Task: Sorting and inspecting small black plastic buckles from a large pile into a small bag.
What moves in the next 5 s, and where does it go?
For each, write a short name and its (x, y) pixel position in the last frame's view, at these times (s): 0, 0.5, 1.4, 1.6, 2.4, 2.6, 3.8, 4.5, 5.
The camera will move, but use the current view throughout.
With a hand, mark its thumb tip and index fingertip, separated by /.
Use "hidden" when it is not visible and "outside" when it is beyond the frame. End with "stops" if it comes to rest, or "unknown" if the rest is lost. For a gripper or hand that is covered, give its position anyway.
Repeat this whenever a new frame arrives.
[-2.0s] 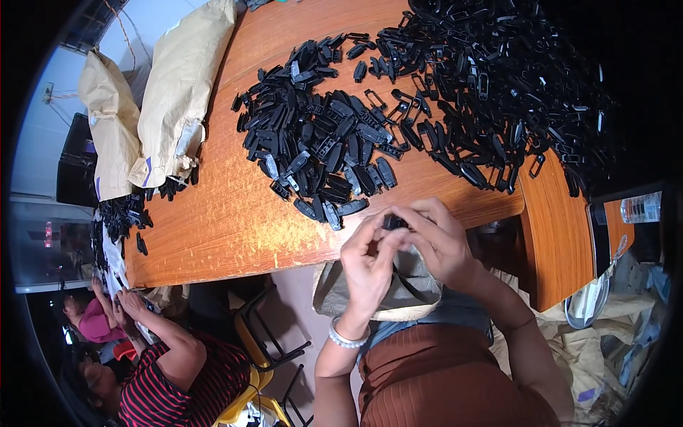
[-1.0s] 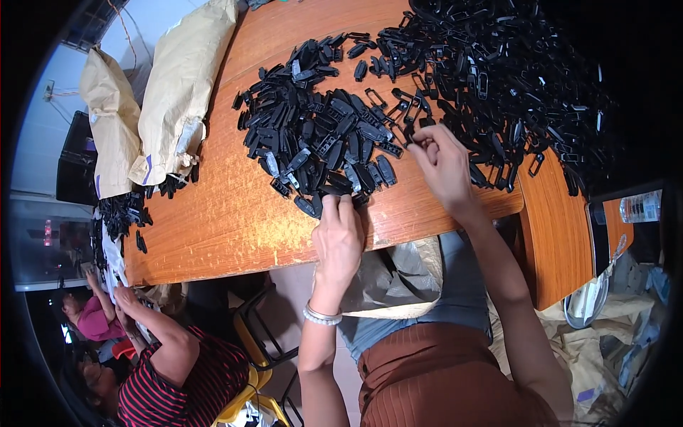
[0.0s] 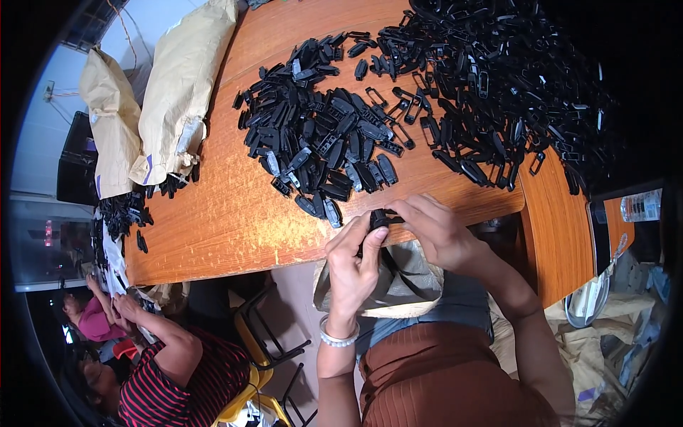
black buckle cover: (378, 220) (387, 234) hidden hidden hidden hidden hidden hidden hidden
black buckle frame: (394, 218) (398, 239) hidden hidden hidden hidden hidden hidden hidden
black buckle cover: (333, 212) (333, 212) (348, 212) (380, 236) (389, 241) (389, 242) hidden hidden hidden
black buckle frame: (402, 136) (402, 136) (418, 128) (405, 212) (401, 241) (403, 247) hidden hidden hidden
black buckle cover: hidden hidden (332, 195) (332, 195) (332, 195) (332, 195) (372, 221) (377, 230) (388, 231)
black buckle frame: hidden hidden hidden hidden hidden hidden (402, 173) (393, 226) (402, 235)
left hand: (382, 228)/(379, 216) (376, 234)/(389, 223) (341, 219)/(341, 203) (374, 237)/(381, 228) (398, 251)/(390, 233) (394, 250)/(387, 231) (361, 227)/(365, 210) (374, 240)/(368, 223) (382, 236)/(384, 217)
right hand: (411, 221)/(390, 202) (403, 246)/(400, 228) (420, 144)/(417, 128) (406, 220)/(391, 201) (408, 253)/(395, 231) (408, 253)/(396, 224) (406, 180)/(396, 155) (412, 236)/(393, 215) (408, 237)/(398, 219)

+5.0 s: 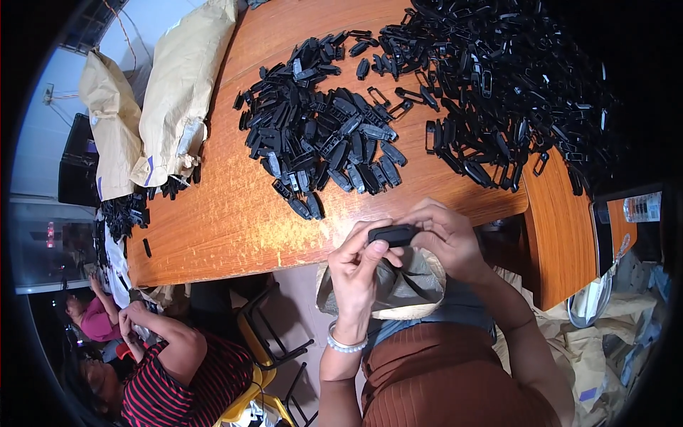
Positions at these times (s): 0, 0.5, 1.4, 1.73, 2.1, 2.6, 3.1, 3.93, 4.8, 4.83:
black buckle cover: (340, 179) (337, 181) (381, 235) (384, 230) (397, 242) hidden hidden hidden hidden hidden
black buckle frame: (431, 137) (425, 128) (399, 231) (395, 234) (409, 247) hidden hidden hidden hidden hidden
black buckle cover: (314, 205) (314, 205) (314, 205) (314, 205) (314, 205) (310, 202) (348, 214) (389, 235) (394, 251) (395, 251)
black buckle frame: hidden hidden (448, 161) (448, 161) (448, 161) (441, 162) (425, 200) (400, 238) (410, 256) (410, 256)
left hand: (384, 239)/(386, 219) (335, 177)/(334, 193) (388, 246)/(379, 226) (391, 238)/(389, 222) (391, 246)/(398, 230) (315, 204)/(309, 200) (350, 224)/(338, 211) (401, 243)/(393, 221) (381, 254)/(390, 240) (380, 254)/(390, 240)
right hand: (410, 239)/(401, 222) (417, 137)/(425, 136) (413, 236)/(394, 213) (409, 240)/(391, 218) (416, 246)/(411, 237) (448, 158)/(451, 147) (434, 203)/(418, 189) (411, 244)/(401, 221) (412, 268)/(406, 248) (412, 269)/(406, 249)

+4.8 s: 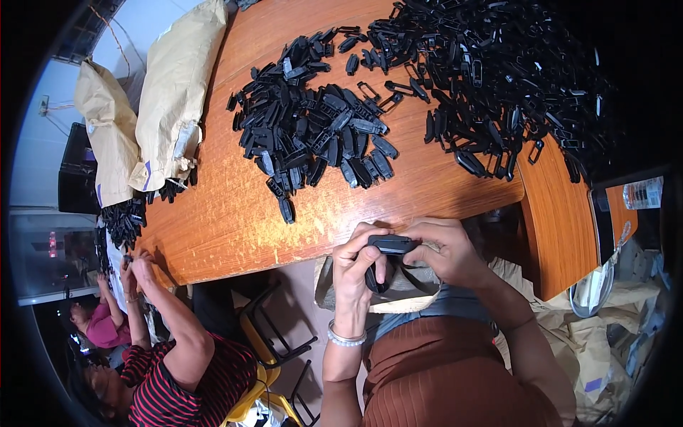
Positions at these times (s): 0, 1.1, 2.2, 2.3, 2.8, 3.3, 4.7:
black buckle cover: (287, 209) (279, 209) (379, 230) (383, 225) (370, 239) hidden hidden
black buckle frame: hidden hidden (399, 227) (400, 227) (387, 245) hidden hidden
black buckle cover: (276, 188) (276, 188) (276, 188) (276, 188) (276, 188) (262, 195) (348, 224)
black buckle frame: hidden (421, 172) (421, 167) (421, 167) (421, 167) (422, 170) (348, 242)
left hand: (375, 247)/(385, 233) (291, 205)/(274, 204) (384, 239)/(381, 220) (392, 237)/(391, 223) (364, 240)/(379, 226) (271, 187)/(272, 197) (326, 207)/(350, 209)
right hand: (408, 261)/(401, 242) (429, 170)/(430, 161) (413, 237)/(394, 216) (408, 241)/(393, 215) (402, 246)/(391, 231) (426, 174)/(426, 158) (422, 164)/(426, 159)

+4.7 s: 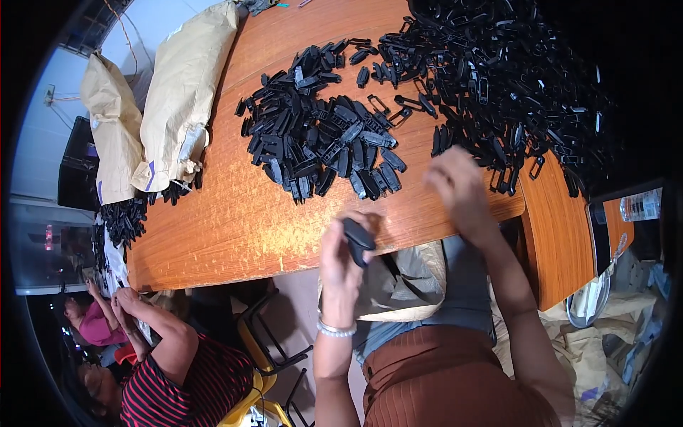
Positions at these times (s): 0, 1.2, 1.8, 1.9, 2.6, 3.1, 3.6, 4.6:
black buckle cover: hidden (327, 174) (392, 232) (391, 234) hidden hidden hidden hidden
black buckle frame: hidden (430, 168) (413, 228) (409, 231) hidden hidden hidden hidden
black buckle cover: hidden hidden (359, 190) (359, 190) (359, 190) (359, 190) (358, 203) (398, 244)
black buckle frame: hidden hidden hidden hidden hidden (429, 156) (426, 155) (418, 238)
left hand: (335, 217)/(358, 220) (341, 169)/(328, 158) (395, 242)/(391, 225) (394, 245)/(390, 228) (396, 277)/(397, 260) (355, 190)/(345, 186) (364, 206)/(351, 201) (400, 254)/(397, 235)
right hand: (429, 178)/(433, 173) (430, 178)/(430, 166) (425, 236)/(410, 216) (423, 238)/(409, 218) (422, 242)/(413, 235) (437, 149)/(430, 140) (436, 163)/(443, 155) (419, 247)/(409, 222)

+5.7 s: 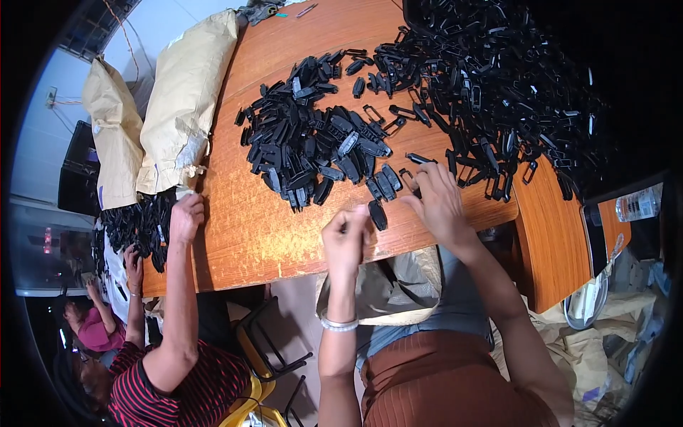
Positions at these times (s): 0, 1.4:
black buckle cover: (377, 215) (396, 244)
black buckle frame: (410, 181) (409, 248)
left hand: (363, 208)/(364, 229) (388, 246)/(401, 234)
right hand: (415, 188)/(417, 177) (413, 254)/(412, 244)

